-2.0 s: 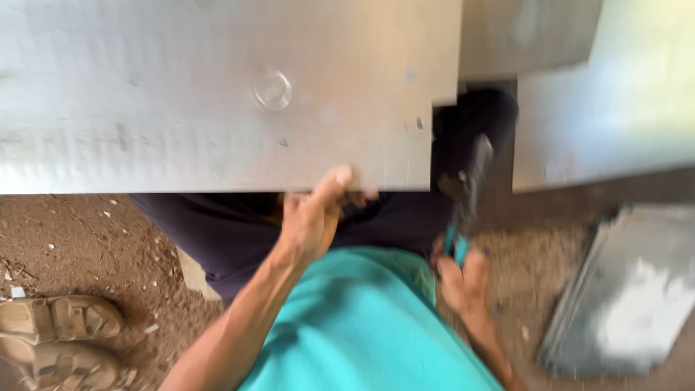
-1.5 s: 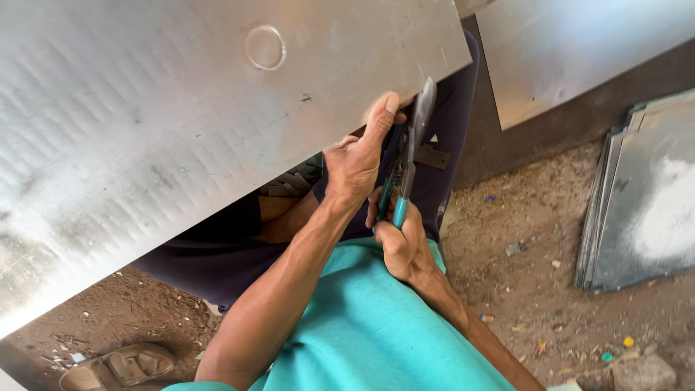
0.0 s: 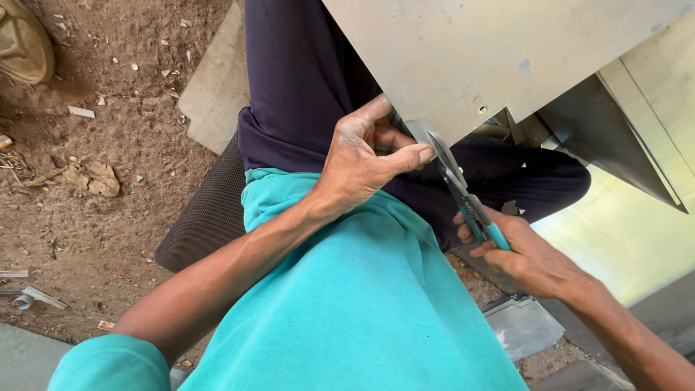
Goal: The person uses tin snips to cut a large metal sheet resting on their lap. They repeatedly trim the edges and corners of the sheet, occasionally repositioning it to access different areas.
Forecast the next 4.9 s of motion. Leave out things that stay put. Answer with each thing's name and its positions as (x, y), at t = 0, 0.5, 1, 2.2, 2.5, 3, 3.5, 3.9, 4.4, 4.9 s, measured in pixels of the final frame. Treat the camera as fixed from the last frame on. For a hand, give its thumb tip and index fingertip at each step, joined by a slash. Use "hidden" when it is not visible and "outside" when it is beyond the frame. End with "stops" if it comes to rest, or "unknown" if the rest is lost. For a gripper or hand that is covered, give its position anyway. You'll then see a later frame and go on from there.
large metal sheet with blue edge stripe: (478, 49) (481, 57) (462, 51) (453, 25) (450, 37) (418, 36) (399, 23) (416, 34) (396, 19) (317, 30)
tin snips with teal handles: (463, 195) (464, 191) (473, 225) (483, 222) (489, 191) (514, 194) (514, 189) (517, 220) (535, 232) (417, 163)
left hand: (427, 152)/(427, 108) (429, 163)/(431, 126) (427, 130)/(428, 122) (466, 72)/(465, 72) (503, 96)/(500, 100) (522, 118)/(520, 111) (547, 142)/(534, 148) (554, 164)/(534, 146) outside (330, 70)/(343, 71)
right hand: (490, 256)/(462, 219) (485, 249)/(480, 241) (466, 276)/(457, 254) (459, 269)/(450, 241) (477, 248)/(469, 227) (478, 248)/(468, 217) (459, 222)/(455, 214) (487, 257)/(481, 246) (477, 253)/(475, 239) (431, 224)/(410, 198)

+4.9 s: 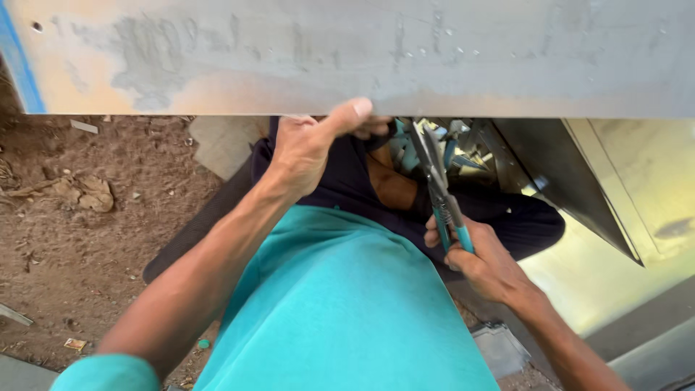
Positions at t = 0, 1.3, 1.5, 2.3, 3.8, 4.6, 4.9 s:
large metal sheet with blue edge stripe: (347, 56) (312, 44) (311, 36) (252, 39) (446, 49) (446, 51) (463, 57)
tin snips with teal handles: (440, 190) (508, 153) (539, 139) (460, 268) stops
left hand: (363, 104)/(373, 100) (500, 105)/(498, 107) (513, 55)/(506, 80) (200, 120)/(261, 96) (512, 177)/(494, 188) (517, 179)/(491, 189) (490, 172)/(476, 166)
right hand: (452, 251)/(431, 222) (453, 208)/(450, 204) (525, 213)/(533, 206) (439, 167)/(448, 153) (619, 220)/(619, 207) (563, 234)/(547, 221) (471, 298)/(490, 274)

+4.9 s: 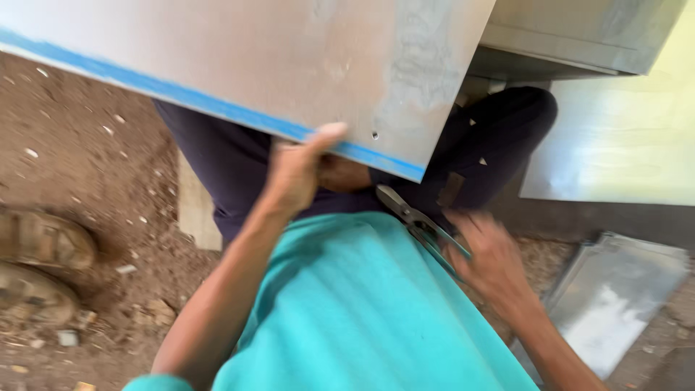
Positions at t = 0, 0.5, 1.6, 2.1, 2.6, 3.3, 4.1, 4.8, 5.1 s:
large metal sheet with blue edge stripe: (282, 60) (322, 65) (369, 61) (290, 75) (266, 79) (272, 77) (287, 48) (181, 73) (158, 84)
tin snips with teal handles: (420, 225) (488, 240) (424, 213) (360, 193) (352, 190) (338, 176) (413, 182) (308, 158) (287, 147)
small metal offcut strip: hidden hidden hidden hidden hidden hidden (324, 140) (358, 180) (358, 180)
left hand: (349, 128)/(344, 130) (446, 116)/(451, 119) (335, 111)/(331, 108) (285, 174)/(289, 171) (271, 173)/(278, 176) (294, 175)/(295, 185) (277, 155)/(276, 147) (184, 183)/(180, 145) (170, 187)/(164, 148)
right hand: (442, 238)/(446, 208) (461, 261)/(452, 249) (437, 244)/(428, 237) (404, 248)/(383, 224) (400, 238)/(389, 224) (381, 211)/(385, 205) (458, 230)/(455, 226) (376, 193)/(353, 181) (346, 165)/(343, 157)

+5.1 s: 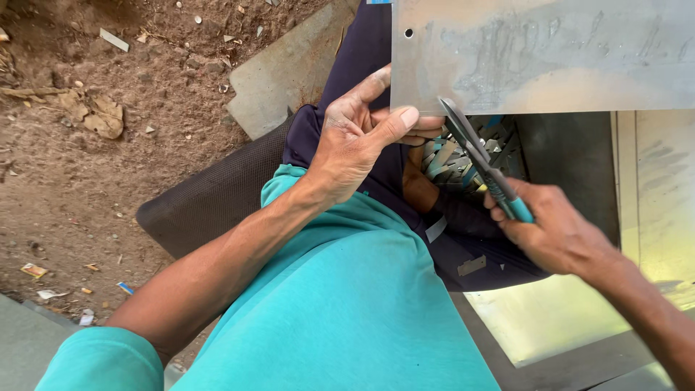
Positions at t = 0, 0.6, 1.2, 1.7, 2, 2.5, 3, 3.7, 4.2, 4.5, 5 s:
large metal sheet with blue edge stripe: (543, 54) (535, 70) (553, 90) (534, 92) (525, 69) (564, 26) (547, 23) (511, 40) (530, 41) (531, 44) (524, 52)
tin snips with teal handles: (485, 168) (525, 219) (570, 235) (569, 227) (556, 220) (513, 192) (522, 148) (471, 155) (501, 162) (510, 158) (460, 168)
left hand: (414, 116)/(417, 67) (528, 157)/(520, 149) (576, 197)/(572, 191) (563, 195)/(559, 190) (526, 169)/(518, 160) (483, 100)/(469, 73) (462, 85)/(461, 78) (467, 91)/(465, 86) (458, 88)/(457, 73) (458, 89)/(457, 75) (459, 93)/(457, 85)
right hand: (505, 222)/(494, 208) (460, 264)/(456, 236) (481, 259)/(484, 227) (482, 246)/(472, 237) (492, 242)/(492, 233) (490, 249)/(480, 227) (522, 213)/(508, 196) (435, 230)/(431, 212) (506, 224)/(497, 204) (519, 213)/(517, 211) (424, 240)/(418, 216)

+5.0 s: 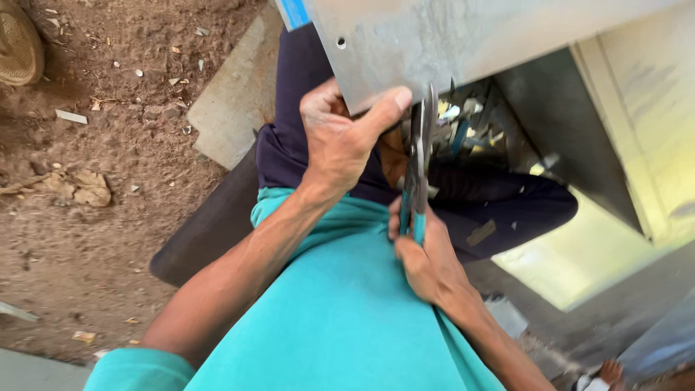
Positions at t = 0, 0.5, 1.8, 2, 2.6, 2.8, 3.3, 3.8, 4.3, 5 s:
large metal sheet with blue edge stripe: (456, 39) (452, 39) outside outside outside outside hidden hidden hidden hidden
tin snips with teal handles: (419, 172) (439, 157) hidden hidden (385, 216) stops
large plain shiny metal sheet: (581, 255) (581, 255) (581, 255) (581, 255) (581, 255) (581, 255) (581, 255) (581, 255) (581, 255) (615, 311)
left hand: (396, 98)/(395, 88) (358, 97)/(359, 77) outside (328, 18)/(323, 19) (402, 28)/(391, 75) outside unknown
right hand: (405, 244)/(396, 220) (440, 215)/(427, 196) (443, 161)/(424, 133) (444, 125)/(428, 105) (628, 220)/(624, 217) outside outside outside (594, 226)/(613, 219) (500, 279)/(495, 272)

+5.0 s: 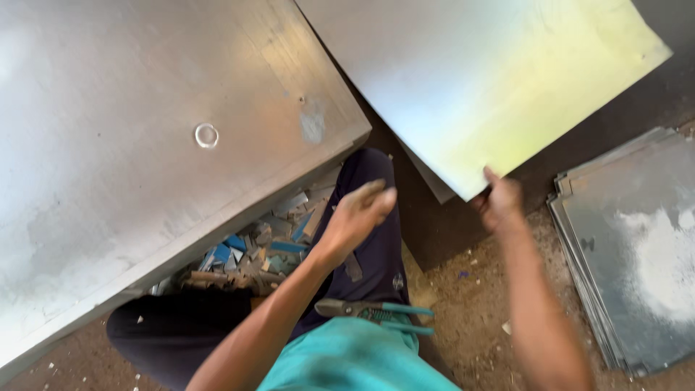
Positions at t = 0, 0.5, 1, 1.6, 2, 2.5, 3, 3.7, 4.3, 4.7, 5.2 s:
tin snips with teal handles: (369, 314) (369, 314) (369, 314) (369, 314) (369, 314) (369, 314) (369, 314) (369, 314) (369, 314) (353, 272) (287, 258)
large plain shiny metal sheet: (489, 76) (540, 86) (454, 124) (170, 177) (66, 226) (112, 221) (151, 208) (151, 208) (137, 216) (187, 219) (144, 268)
small dark metal marking gauge: (353, 267) (353, 267) (353, 267) (353, 267) (353, 267) (339, 226) (324, 179) (324, 169) (315, 206) (296, 210) (274, 215)
left hand: (389, 195)/(384, 182) (426, 37)/(434, 49) (383, 89)/(368, 60) (188, 285)/(196, 299) (117, 285)/(126, 306) (240, 228)/(249, 175) (217, 214)/(249, 175) (218, 219)/(249, 178) (246, 232)/(255, 198) (239, 217)/(247, 214) (185, 322)/(186, 301)
right hand: (488, 165)/(481, 166) (635, 211)/(637, 209) (550, 178)/(553, 174) (448, 175)/(459, 165) (307, 122)/(319, 115) (321, 247)/(308, 244) (312, 178)/(313, 169) (325, 172)/(325, 159) (312, 210)/(313, 190) (387, 287)/(381, 270) (321, 284)/(316, 273)

